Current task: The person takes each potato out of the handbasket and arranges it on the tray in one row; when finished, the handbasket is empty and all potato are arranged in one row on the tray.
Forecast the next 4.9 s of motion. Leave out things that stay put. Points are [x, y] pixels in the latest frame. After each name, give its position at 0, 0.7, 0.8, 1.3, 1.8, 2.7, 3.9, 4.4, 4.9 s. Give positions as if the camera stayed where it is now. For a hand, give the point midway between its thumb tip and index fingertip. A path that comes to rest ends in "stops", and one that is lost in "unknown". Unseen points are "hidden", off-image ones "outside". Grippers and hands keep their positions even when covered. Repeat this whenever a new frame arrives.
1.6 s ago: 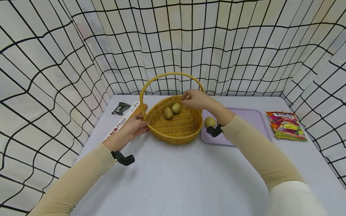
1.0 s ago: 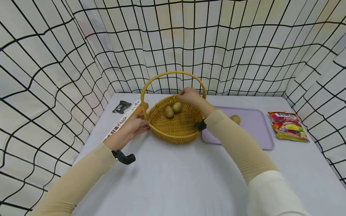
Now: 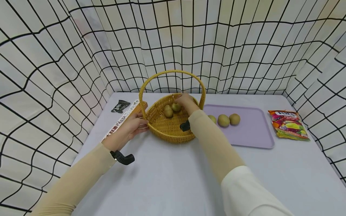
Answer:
yellow-brown potato: [176, 107] [176, 108] [176, 109] [177, 109] [175, 107] [173, 106] [193, 115] [222, 117] [239, 119]
right hand: [170, 102] [168, 105] [168, 105] [168, 105] [166, 103] [166, 103] [186, 113] [214, 115] [230, 117]

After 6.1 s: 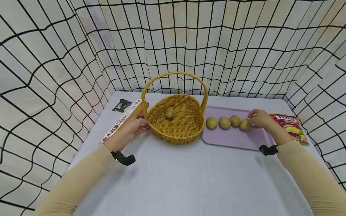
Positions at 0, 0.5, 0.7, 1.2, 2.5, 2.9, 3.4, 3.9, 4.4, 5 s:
right hand: [240, 120] [237, 118] [234, 117] [220, 115] [177, 112] [170, 108] [165, 105] [161, 108] stops

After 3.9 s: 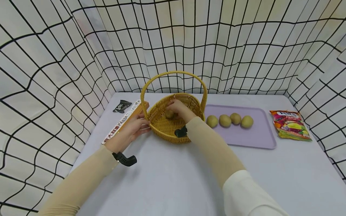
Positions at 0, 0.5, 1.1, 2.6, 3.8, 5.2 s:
yellow-brown potato: [170, 112] [170, 113] [169, 113] [181, 118] [244, 122] [258, 124]
right hand: [161, 107] [161, 108] [160, 109] [172, 117] [232, 119] [247, 119]

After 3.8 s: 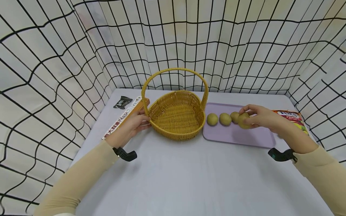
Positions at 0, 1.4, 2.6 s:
yellow-brown potato: [244, 121] [259, 123] [261, 124]
right hand: [233, 118] [248, 118] [251, 115]

